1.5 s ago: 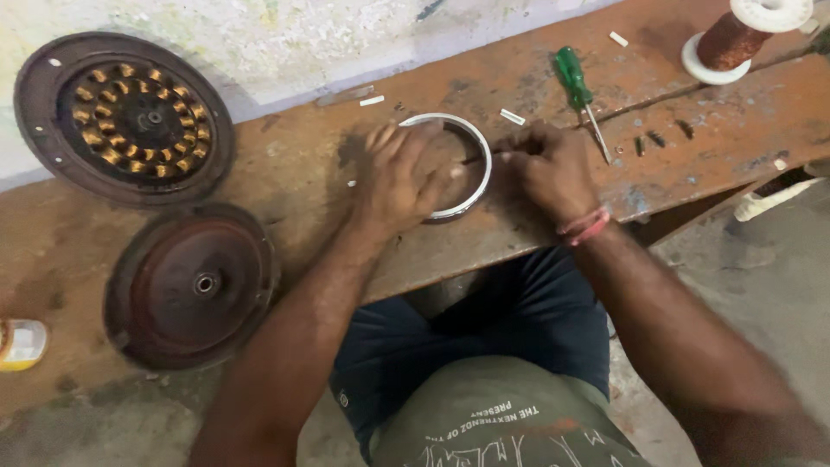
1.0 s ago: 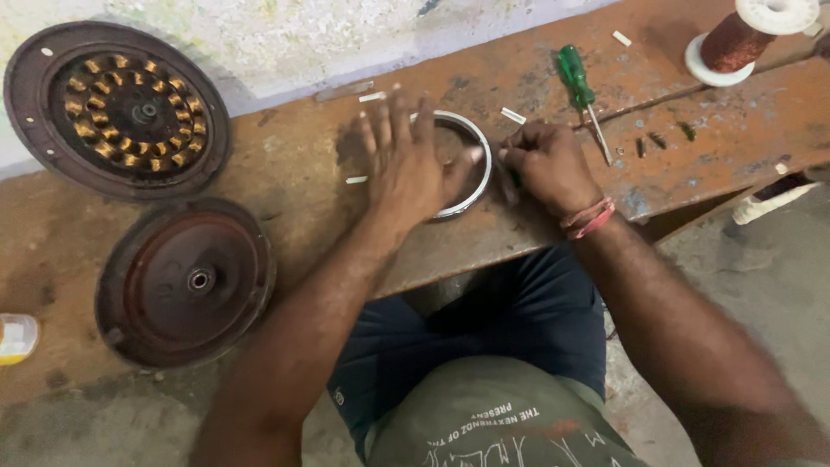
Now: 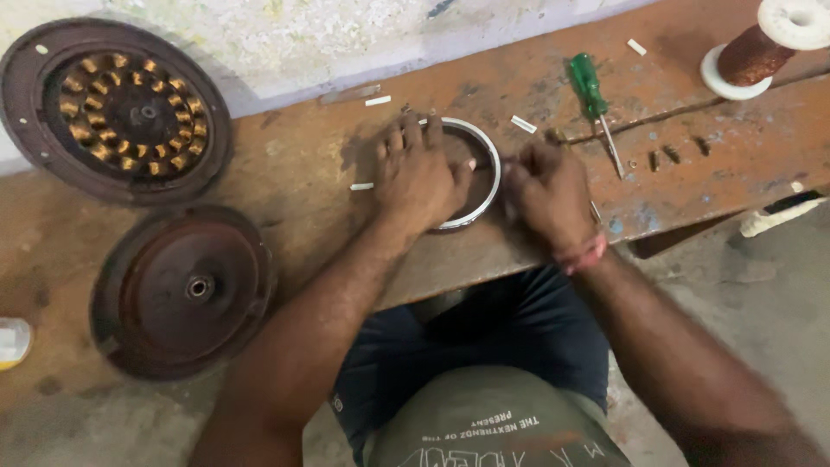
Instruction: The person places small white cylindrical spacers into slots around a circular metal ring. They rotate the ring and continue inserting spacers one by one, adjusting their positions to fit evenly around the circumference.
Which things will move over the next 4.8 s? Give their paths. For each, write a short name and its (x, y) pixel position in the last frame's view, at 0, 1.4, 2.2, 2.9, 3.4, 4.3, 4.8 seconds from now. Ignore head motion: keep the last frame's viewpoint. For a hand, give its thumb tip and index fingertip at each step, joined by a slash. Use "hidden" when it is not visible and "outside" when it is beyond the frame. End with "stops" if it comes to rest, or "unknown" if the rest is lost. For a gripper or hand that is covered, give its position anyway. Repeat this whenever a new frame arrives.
small brown sandpaper strip: (510, 204) (507, 203) (509, 199) (510, 196) (518, 176) hidden hidden
left hand: (465, 167)/(429, 115) (461, 172)/(425, 114) (459, 176)/(431, 115) (457, 180)/(431, 121) (462, 144)/(458, 99) (470, 173)/(425, 118) (463, 178)/(427, 121)
right hand: (510, 171)/(508, 176) (508, 172)/(509, 168) (486, 136)/(495, 135) (506, 169)/(514, 167) (513, 145)/(516, 158) (494, 129)/(504, 131) (494, 129)/(498, 136)

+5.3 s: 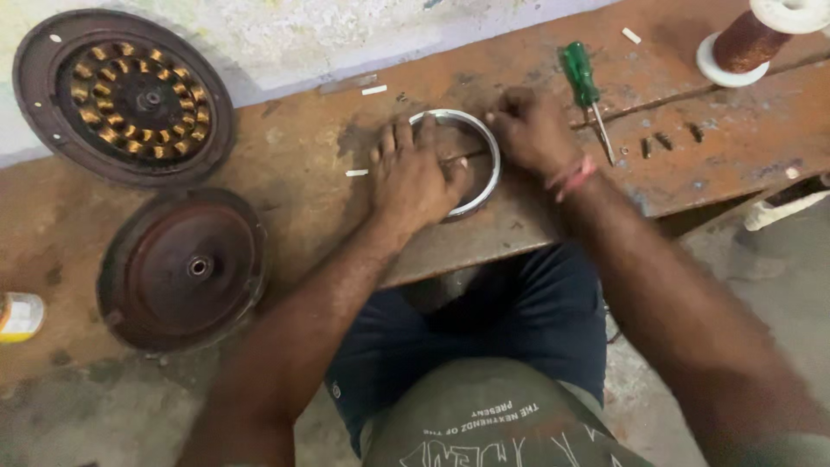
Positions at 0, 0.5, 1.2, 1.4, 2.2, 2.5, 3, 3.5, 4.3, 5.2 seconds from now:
left hand: (459, 166)/(423, 114) (459, 166)/(424, 112) (461, 168)/(445, 102) (454, 157)/(450, 86) (467, 159)/(424, 106) (461, 158)/(418, 106) (462, 163)/(418, 107) (466, 167)/(422, 108) (479, 149)/(439, 102) (475, 157)/(436, 105)
right hand: (490, 115)/(500, 117) (489, 115)/(496, 115) (501, 127)/(509, 130) (516, 148)/(524, 149) (497, 114)/(506, 115) (508, 158)/(514, 157) (505, 153)/(513, 153) (505, 153)/(512, 150) (517, 156)/(521, 156) (502, 111)/(513, 109)

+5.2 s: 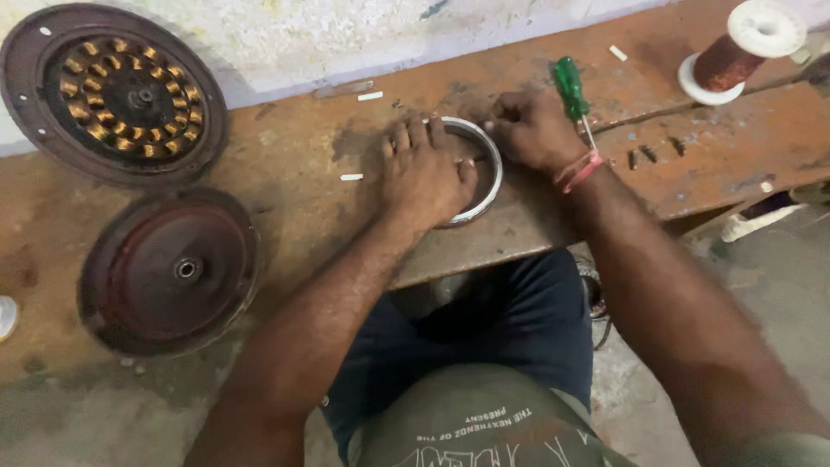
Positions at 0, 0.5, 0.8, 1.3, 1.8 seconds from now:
small brown sandpaper strip: hidden hidden hidden (519, 187) (507, 212)
left hand: (466, 167)/(429, 116) (466, 167)/(430, 118) (464, 165)/(429, 116) (472, 165)/(465, 105) (465, 165)/(431, 113)
right hand: (492, 124)/(502, 122) (497, 130)/(503, 129) (509, 171)/(515, 168) (511, 153)/(517, 151) (511, 177)/(518, 179)

